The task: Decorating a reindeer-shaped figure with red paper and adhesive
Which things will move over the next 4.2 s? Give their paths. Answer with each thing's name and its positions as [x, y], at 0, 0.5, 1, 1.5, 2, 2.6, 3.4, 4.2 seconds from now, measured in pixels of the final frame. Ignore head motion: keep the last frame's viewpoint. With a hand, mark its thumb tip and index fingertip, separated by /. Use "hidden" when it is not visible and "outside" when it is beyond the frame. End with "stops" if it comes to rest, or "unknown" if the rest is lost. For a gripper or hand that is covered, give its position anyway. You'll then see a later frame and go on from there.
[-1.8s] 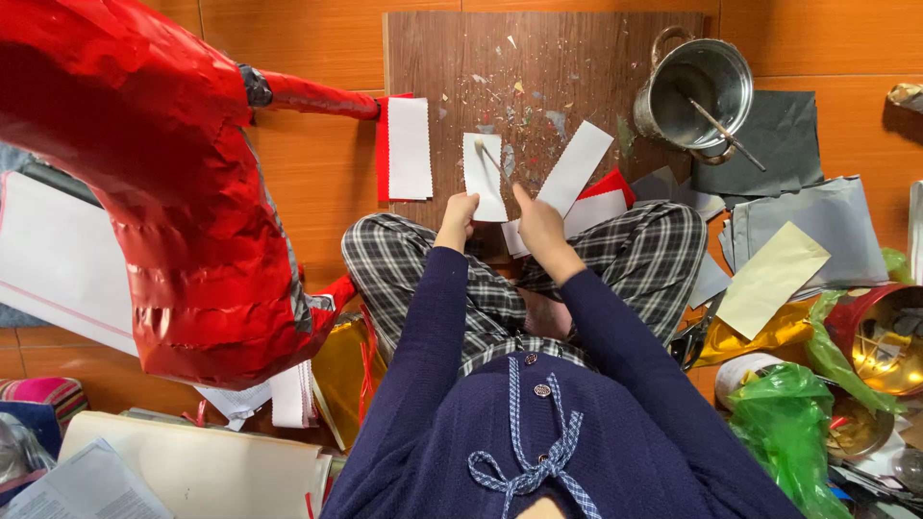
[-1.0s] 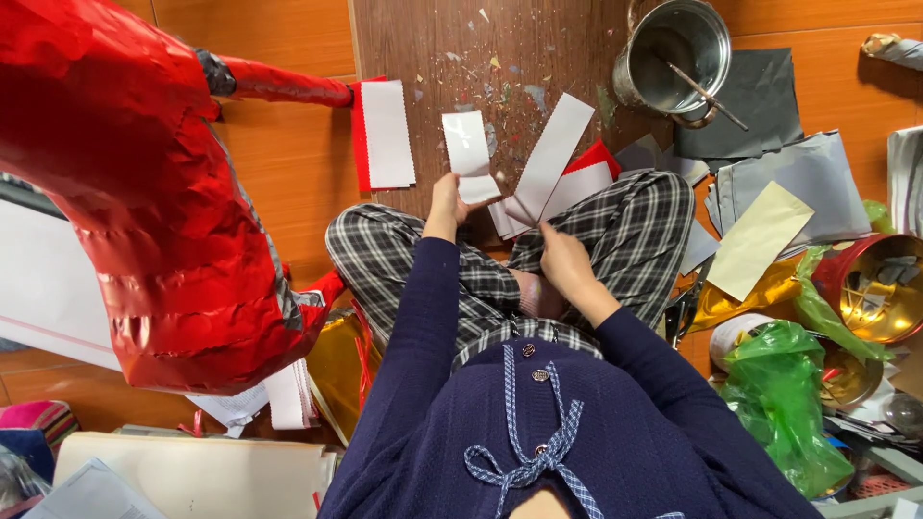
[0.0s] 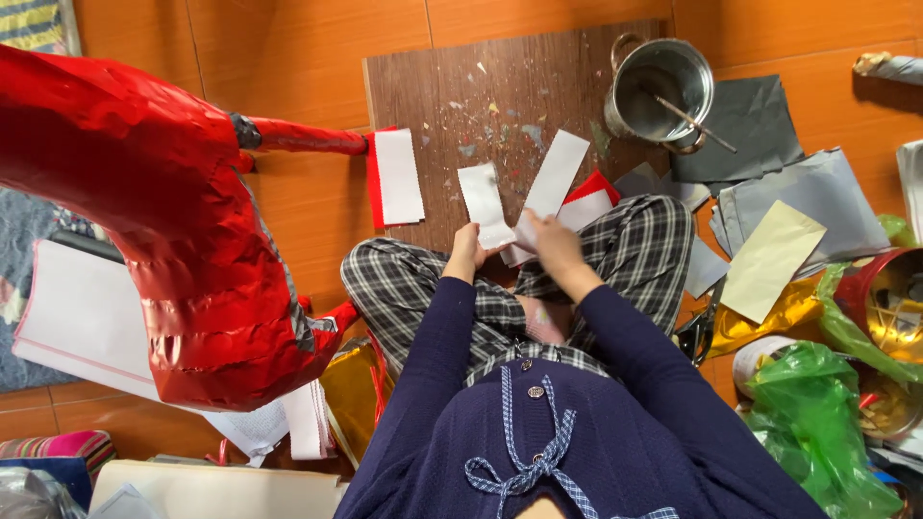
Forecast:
wooden glue applicator stick: [511, 195] [592, 166] [688, 133] stops
red paper strip with white back: [485, 203] [503, 227] [413, 227] [40, 246] outside outside outside outside
left hand: [481, 220]/[476, 221] [491, 223]/[503, 220] [384, 223]/[382, 198] outside outside outside outside outside
right hand: [542, 233]/[526, 213] [539, 230]/[534, 208] [407, 232]/[387, 223] [148, 188]/[105, 163] outside outside outside outside

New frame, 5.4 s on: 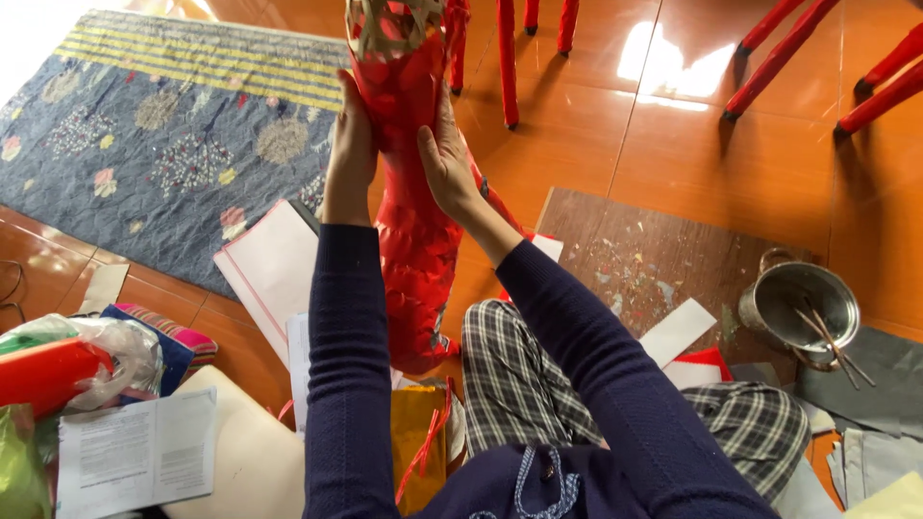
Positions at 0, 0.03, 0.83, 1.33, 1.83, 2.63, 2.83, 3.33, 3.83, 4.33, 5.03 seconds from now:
red paper reindeer figure: [415, 202] [416, 204] [436, 214] stops
wooden glue applicator stick: [828, 346] [828, 346] [828, 346] [829, 328] [773, 320] [641, 299] [644, 304] [646, 369] [665, 326] [680, 297] [784, 319]
red paper strip with white back: [675, 333] [675, 333] [675, 333] [689, 329] [688, 314] [628, 312] [624, 312] [629, 304] [635, 309] [641, 308] [637, 318]
left hand: [339, 74]/[390, 78] [339, 74]/[391, 85] [598, 316]/[593, 313] [628, 376]/[617, 353] [611, 352]/[611, 344] [610, 363]/[607, 349] [608, 364]/[607, 353] [604, 348]/[603, 348] [608, 354]/[602, 351] [598, 368]/[608, 360] [600, 364]/[608, 362]
right hand: [423, 126]/[441, 82] [424, 127]/[441, 83] [676, 399]/[682, 394] [820, 365]/[839, 352] [747, 358]/[758, 344] [660, 342]/[649, 322] [655, 352]/[650, 331] [660, 421]/[650, 404] [667, 371]/[661, 356] [671, 340]/[666, 328] [752, 340]/[748, 339]

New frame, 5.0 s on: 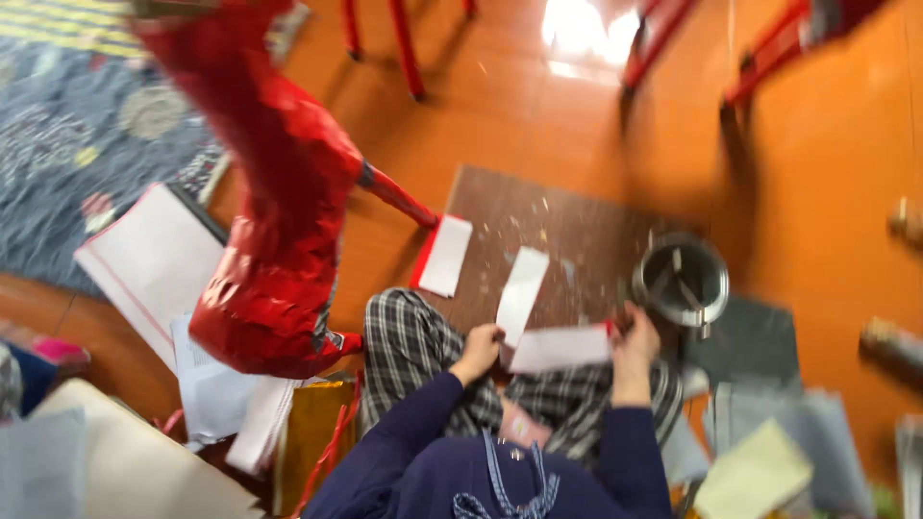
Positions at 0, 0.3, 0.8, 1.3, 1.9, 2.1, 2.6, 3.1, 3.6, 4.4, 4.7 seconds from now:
red paper reindeer figure: [281, 187] [281, 187] [281, 187] [281, 187] [281, 187] [281, 187] [281, 187] [281, 187] [281, 187] [274, 162] [285, 170]
wooden glue applicator stick: [652, 288] [670, 324] stops
red paper strip with white back: [521, 294] [518, 292] [527, 274] [477, 192] outside [186, 13] [222, 15] [222, 19] [221, 14] [208, 2] [216, 9]
left hand: [500, 338]/[507, 336] [490, 327]/[499, 326] [522, 279]/[516, 279] [432, 154]/[438, 143] outside outside/[47, 9] outside/[132, 3] outside outside outside/[202, 1] outside/[193, 28]
right hand: [636, 306]/[633, 305] [695, 328]/[681, 309] [558, 308]/[568, 285] [492, 231]/[492, 209] [288, 26]/[288, 47] [298, 50]/[293, 67] [275, 38]/[268, 40] [273, 34]/[284, 53] [256, 23]/[264, 38] outside outside

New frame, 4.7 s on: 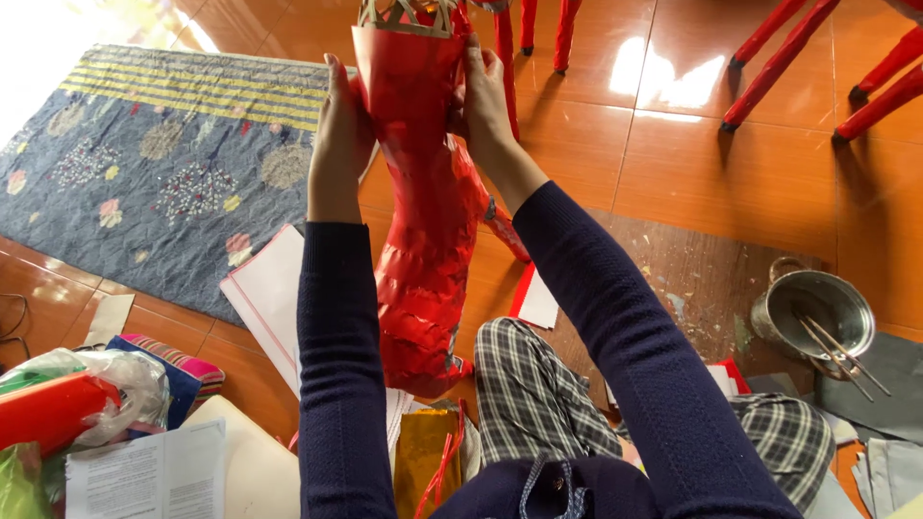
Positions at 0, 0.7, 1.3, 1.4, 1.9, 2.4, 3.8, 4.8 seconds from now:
red paper reindeer figure: [430, 202] [404, 261] stops
wooden glue applicator stick: [835, 358] [835, 358] [839, 353] [830, 351] [767, 332] [683, 347] [634, 316] [802, 360]
red paper strip with white back: [720, 381] [720, 381] [724, 397] [728, 392] [668, 334] [635, 325] [633, 324] [655, 330]
left hand: [326, 57]/[391, 85] [585, 292]/[578, 288] [622, 406]/[613, 396] [622, 401]/[614, 391] [587, 367]/[592, 357] [603, 367]/[597, 360] [600, 372]/[595, 372] [600, 341]/[608, 336]
right hand: [476, 36]/[463, 52] [657, 385]/[648, 380] [828, 374]/[832, 373] [828, 378]/[828, 366] [742, 366]/[731, 361] [684, 368]/[674, 362] [637, 356]/[628, 339] [812, 389]/[798, 371]

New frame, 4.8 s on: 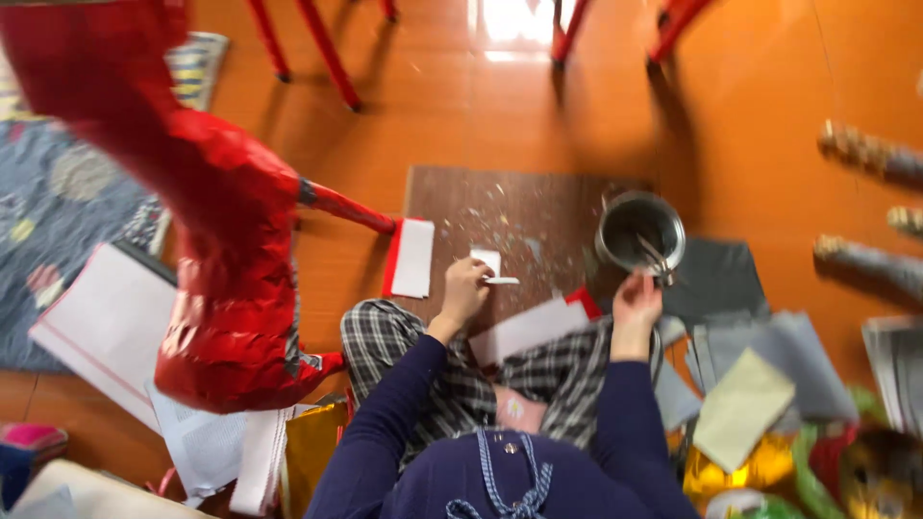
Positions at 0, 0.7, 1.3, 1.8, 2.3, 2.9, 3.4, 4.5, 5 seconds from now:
red paper reindeer figure: [216, 195] [216, 195] [216, 195] [216, 195] [216, 195] [216, 195] [214, 221] [249, 231] [249, 175]
red paper strip with white back: [489, 268] [134, 64] [62, 5] [81, 16] [75, 7] [81, 12] [72, 30] hidden hidden
left hand: [487, 283]/[492, 278] outside outside outside [35, 15]/[29, 50] [45, 37]/[48, 31] outside/[62, 40] [329, 195]/[317, 201] [383, 198]/[375, 197]
right hand: [660, 283]/[649, 270] [319, 109]/[318, 96] [169, 41]/[167, 50] [169, 58]/[168, 72] [140, 43]/[152, 67] [180, 64]/[188, 68] [175, 8]/[187, 13] [603, 329]/[594, 319] [523, 281]/[513, 272]

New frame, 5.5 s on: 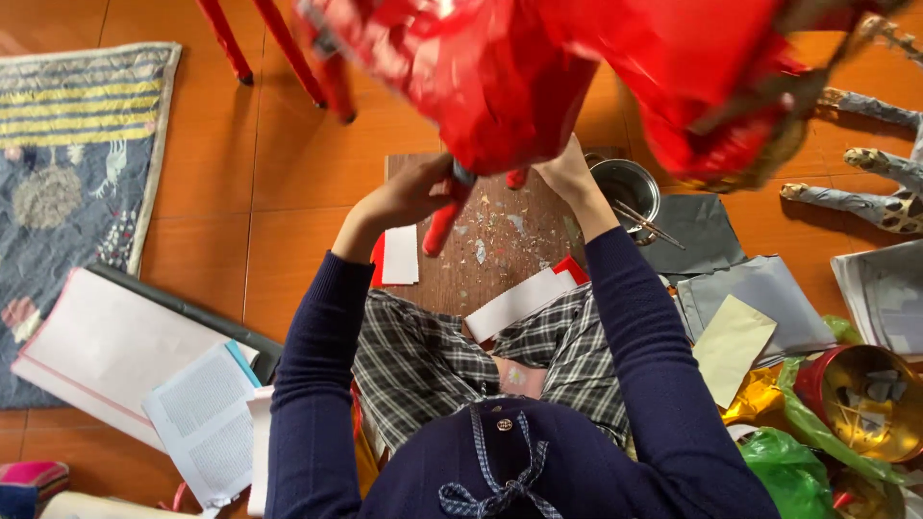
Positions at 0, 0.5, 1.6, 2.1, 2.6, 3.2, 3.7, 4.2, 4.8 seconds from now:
red paper reindeer figure: [541, 65] [488, 88] [487, 101] [545, 99] [494, 108] [516, 108] stops
wooden glue applicator stick: [642, 223] [642, 223] [642, 223] [642, 223] [642, 223] [636, 211] [624, 206] [599, 211] [474, 261]
red paper strip with white back: [519, 303] [519, 303] [519, 303] [519, 303] [519, 303] [528, 298] [529, 292] [484, 281] [463, 268]
left hand: [455, 198]/[464, 171] [450, 189]/[443, 144] [448, 202]/[433, 159] [476, 190]/[473, 155] [448, 193]/[440, 161] [493, 313]/[485, 297] [490, 314]/[488, 303] [473, 292]/[473, 288] [472, 303]/[469, 293]
right hand: [515, 173]/[520, 137] [510, 186]/[520, 169] [498, 185]/[509, 148] [546, 171]/[570, 143] [505, 174]/[517, 146] [635, 241]/[643, 228] [624, 248]/[624, 237] [602, 243]/[590, 244] [506, 282]/[491, 275]

